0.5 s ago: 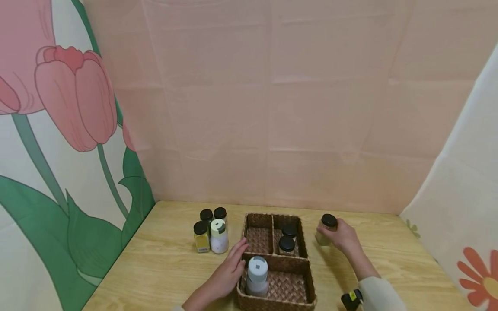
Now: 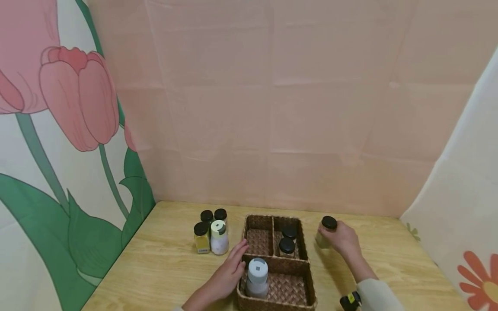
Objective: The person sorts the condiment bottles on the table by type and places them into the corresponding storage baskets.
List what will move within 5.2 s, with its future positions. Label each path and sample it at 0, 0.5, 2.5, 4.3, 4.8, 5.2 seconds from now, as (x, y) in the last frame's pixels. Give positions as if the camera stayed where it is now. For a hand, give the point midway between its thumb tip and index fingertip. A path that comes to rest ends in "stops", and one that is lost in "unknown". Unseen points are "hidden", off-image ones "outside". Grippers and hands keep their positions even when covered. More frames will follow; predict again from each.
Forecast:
black-lidded jar of greenish spice: (326, 232) hidden (292, 214) hidden (287, 224) (288, 224)

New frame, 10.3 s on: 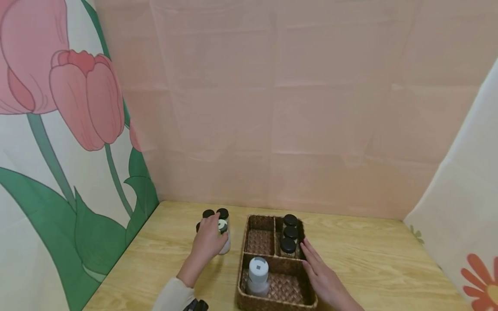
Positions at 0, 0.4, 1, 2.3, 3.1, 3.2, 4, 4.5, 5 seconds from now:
white shaker with pale green cap: (224, 236) (225, 236) (228, 239) (226, 241) (228, 229) (230, 227) (251, 227) (274, 239) (286, 252)
left hand: (236, 222) (238, 226) (241, 233) (239, 242) (244, 228) (245, 226) (266, 226) (291, 237) (302, 249)

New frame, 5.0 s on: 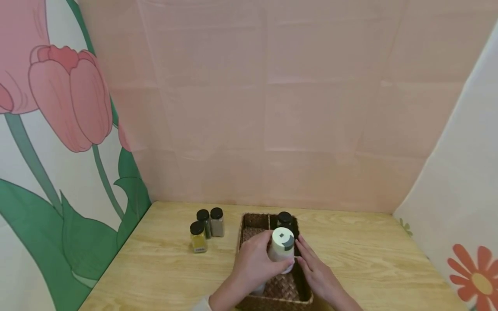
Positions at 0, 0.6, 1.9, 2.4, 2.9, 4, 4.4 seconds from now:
white shaker with pale green cap: (282, 250) (285, 258) (289, 274) (289, 277) (288, 278) stops
left hand: (299, 246) (303, 256) (305, 275) (305, 277) (302, 274) (260, 222) (238, 223)

